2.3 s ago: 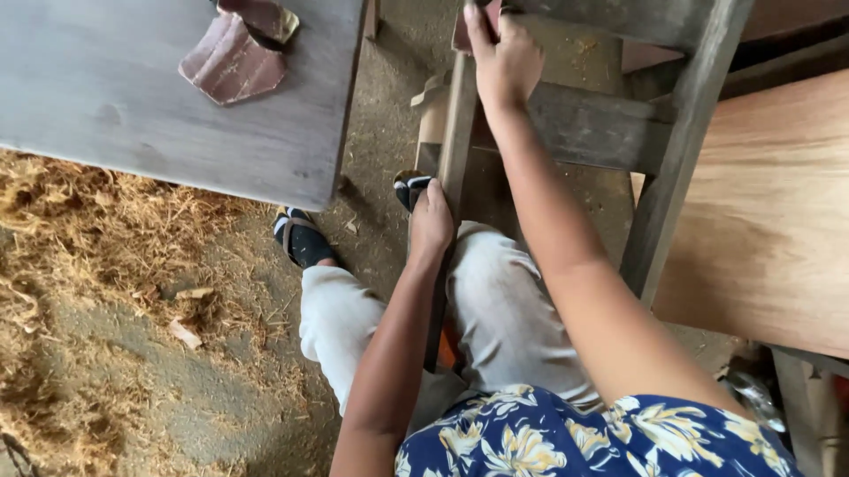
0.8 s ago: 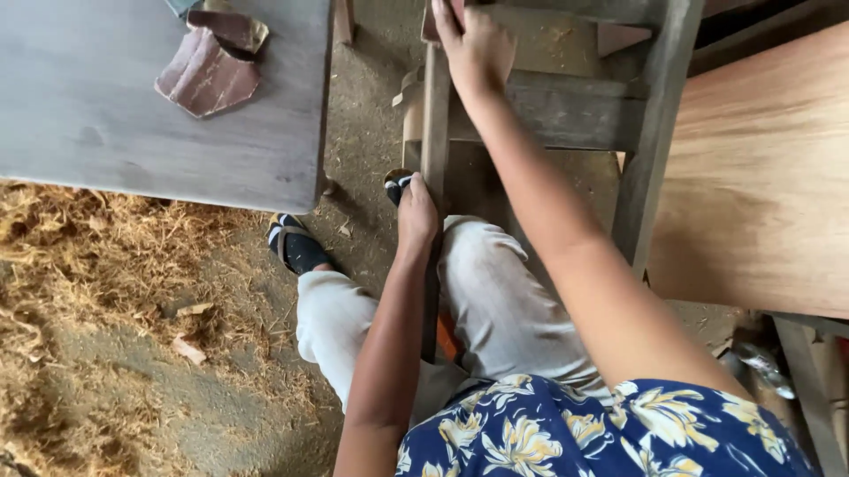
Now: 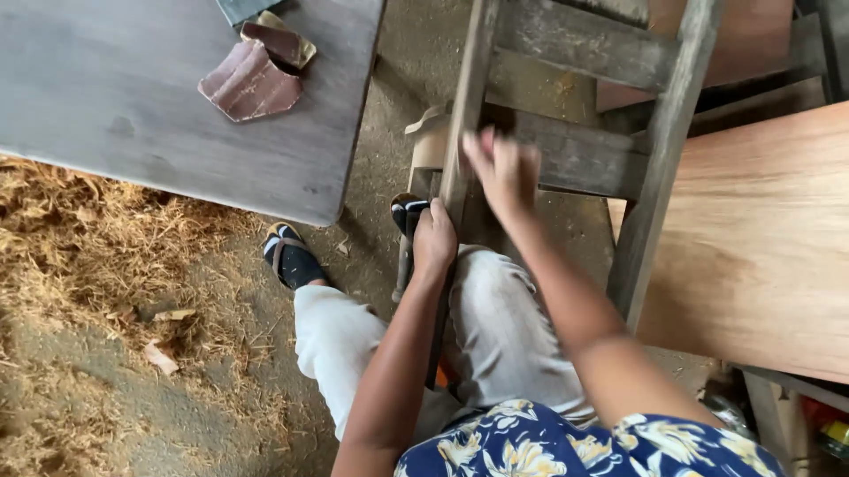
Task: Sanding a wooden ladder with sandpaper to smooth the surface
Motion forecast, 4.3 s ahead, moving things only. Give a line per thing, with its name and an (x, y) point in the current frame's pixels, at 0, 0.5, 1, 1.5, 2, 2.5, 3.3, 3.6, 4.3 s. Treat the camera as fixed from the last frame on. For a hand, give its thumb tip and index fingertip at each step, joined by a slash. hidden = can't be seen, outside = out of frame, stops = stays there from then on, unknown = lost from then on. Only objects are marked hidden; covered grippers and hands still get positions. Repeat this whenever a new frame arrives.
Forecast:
folded reddish sandpaper piece: (486, 140) (482, 123) (475, 148) (473, 161) (476, 166) (497, 12) (538, 209) (589, 224) (653, 269)
left hand: (436, 200)/(441, 211) (432, 197)/(434, 205) (430, 199)/(440, 210) (425, 187)/(446, 205) (420, 186)/(439, 209) (423, 187)/(447, 217) (470, 198)/(433, 165) (506, 122)/(483, 66) (421, 302)/(408, 300)
right hand: (457, 141)/(481, 148) (456, 117)/(475, 132) (457, 140)/(469, 156) (455, 157)/(470, 168) (455, 158)/(480, 175) (486, 7)/(488, 40) (527, 200)/(535, 224) (585, 216)/(586, 237) (647, 270)/(653, 272)

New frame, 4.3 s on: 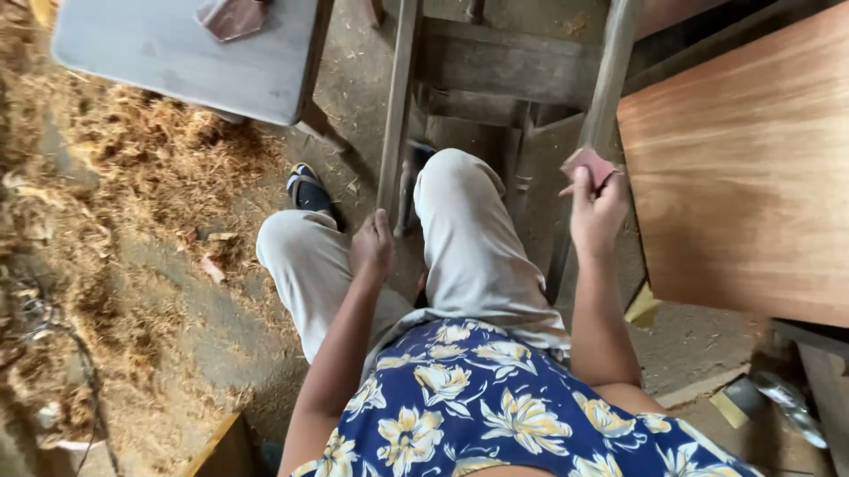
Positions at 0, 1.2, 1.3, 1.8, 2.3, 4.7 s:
folded reddish sandpaper piece: (588, 167) (518, 81) (527, 84) (447, 45) (500, 70) (453, 62)
left hand: (382, 208)/(381, 214) (379, 183)/(375, 194) (383, 183)/(377, 192) (381, 182)/(378, 192) (383, 180)/(382, 189) (381, 185)/(382, 197)
right hand: (580, 167)/(591, 171) (500, 92)/(516, 50) (508, 90)/(518, 55) (440, 45)/(441, 44) (493, 83)/(489, 67) (480, 75)/(471, 52)

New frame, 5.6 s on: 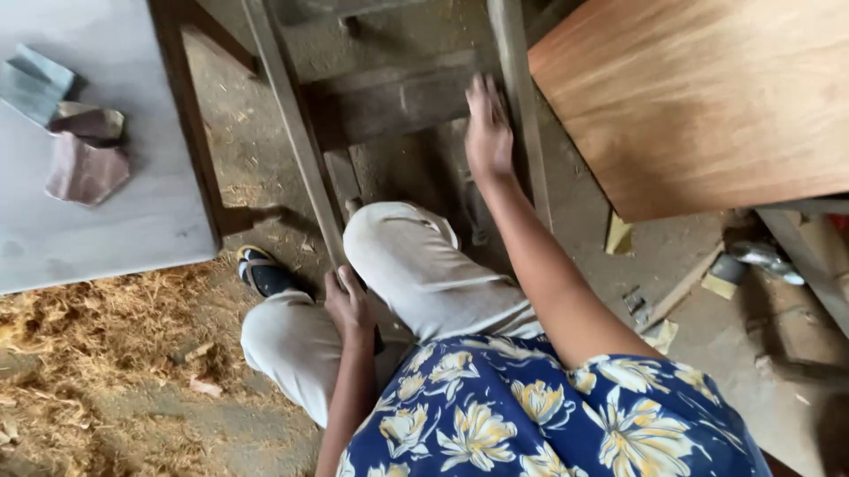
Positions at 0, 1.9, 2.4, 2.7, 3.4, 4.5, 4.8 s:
folded reddish sandpaper piece: (483, 93) (359, 124) (444, 151) (414, 202) (409, 97) (332, 111) (341, 152)
left hand: (341, 268)/(345, 272) (339, 268)/(347, 273) (343, 261)/(327, 254) (409, 228)/(394, 212) (314, 230)/(302, 225) (320, 232)/(329, 240) (320, 230)/(329, 237)
right hand: (473, 101)/(476, 80) (361, 143)/(349, 133) (466, 133)/(457, 127) (436, 184)/(426, 168) (404, 93)/(415, 93) (328, 103)/(337, 113) (329, 138)/(337, 145)

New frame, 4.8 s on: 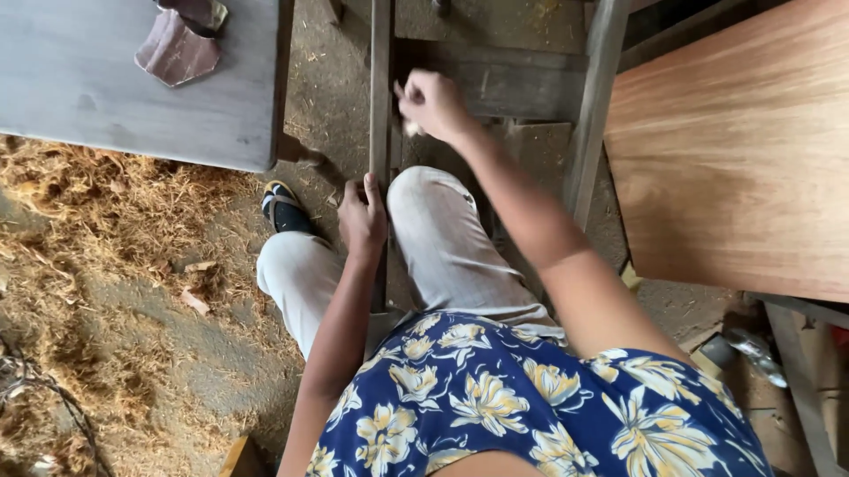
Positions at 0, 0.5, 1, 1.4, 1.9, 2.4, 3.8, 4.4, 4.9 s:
folded reddish sandpaper piece: (411, 111) (418, 131) (421, 129) (582, 59) (583, 63) (547, 138) (460, 64) (542, 70) (506, 65)
left hand: (369, 177)/(370, 189) (369, 178)/(372, 192) (370, 178)/(372, 195) (368, 179)/(373, 198) (366, 177)/(374, 195) (366, 179)/(373, 198) (382, 111)/(368, 112) stops
right hand: (404, 95)/(410, 103) (411, 98)/(413, 104) (416, 109)/(417, 112) (581, 64)/(581, 45) (582, 68)/(585, 71) (548, 131)/(553, 131) (462, 70)/(456, 73) (535, 85)/(524, 65) (509, 75)/(504, 71)

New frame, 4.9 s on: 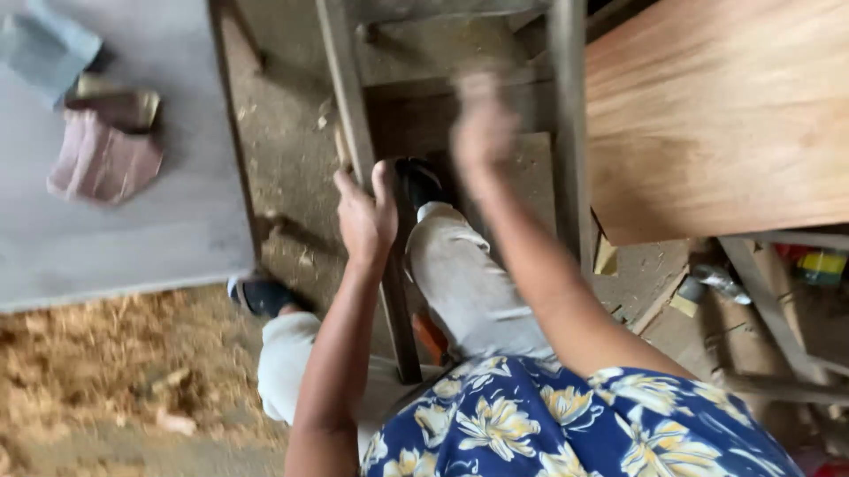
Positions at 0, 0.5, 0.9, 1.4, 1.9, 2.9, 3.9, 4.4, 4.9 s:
folded reddish sandpaper piece: (475, 87) (410, 105) (510, 116) (508, 118) (449, 142) (539, 125) (551, 115) (555, 113) (451, 145)
right hand: (481, 97)/(474, 93) (444, 109)/(433, 82) (516, 120)/(506, 103) (510, 132)/(504, 113) (474, 137)/(471, 135) (524, 135)/(534, 114) (542, 162)/(536, 108) (558, 125)/(553, 102) (454, 145)/(447, 148)

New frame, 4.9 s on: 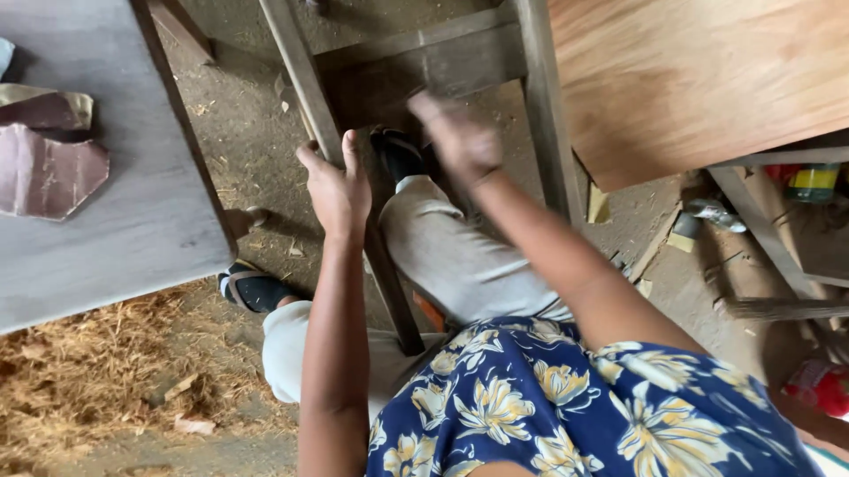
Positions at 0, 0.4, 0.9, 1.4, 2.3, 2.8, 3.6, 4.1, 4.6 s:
folded reddish sandpaper piece: (422, 103) (415, 105) (449, 98) (500, 65) (476, 64) (475, 68) (375, 57) (347, 43) (354, 56)
left hand: (348, 133)/(319, 145) (348, 134)/(323, 149) (347, 136)/(321, 148) (348, 138)/(320, 150) (348, 137)/(320, 151) (345, 137)/(316, 151) (349, 135)/(280, 132) (349, 138)/(279, 133) (326, 139)/(309, 135)
right hand: (425, 103)/(419, 107) (425, 112)/(421, 107) (448, 114)/(447, 91) (480, 74)/(501, 61) (479, 37)/(476, 47) (483, 12)/(478, 42) (433, 48)/(418, 34) (365, 40)/(356, 29) (371, 51)/(371, 43)

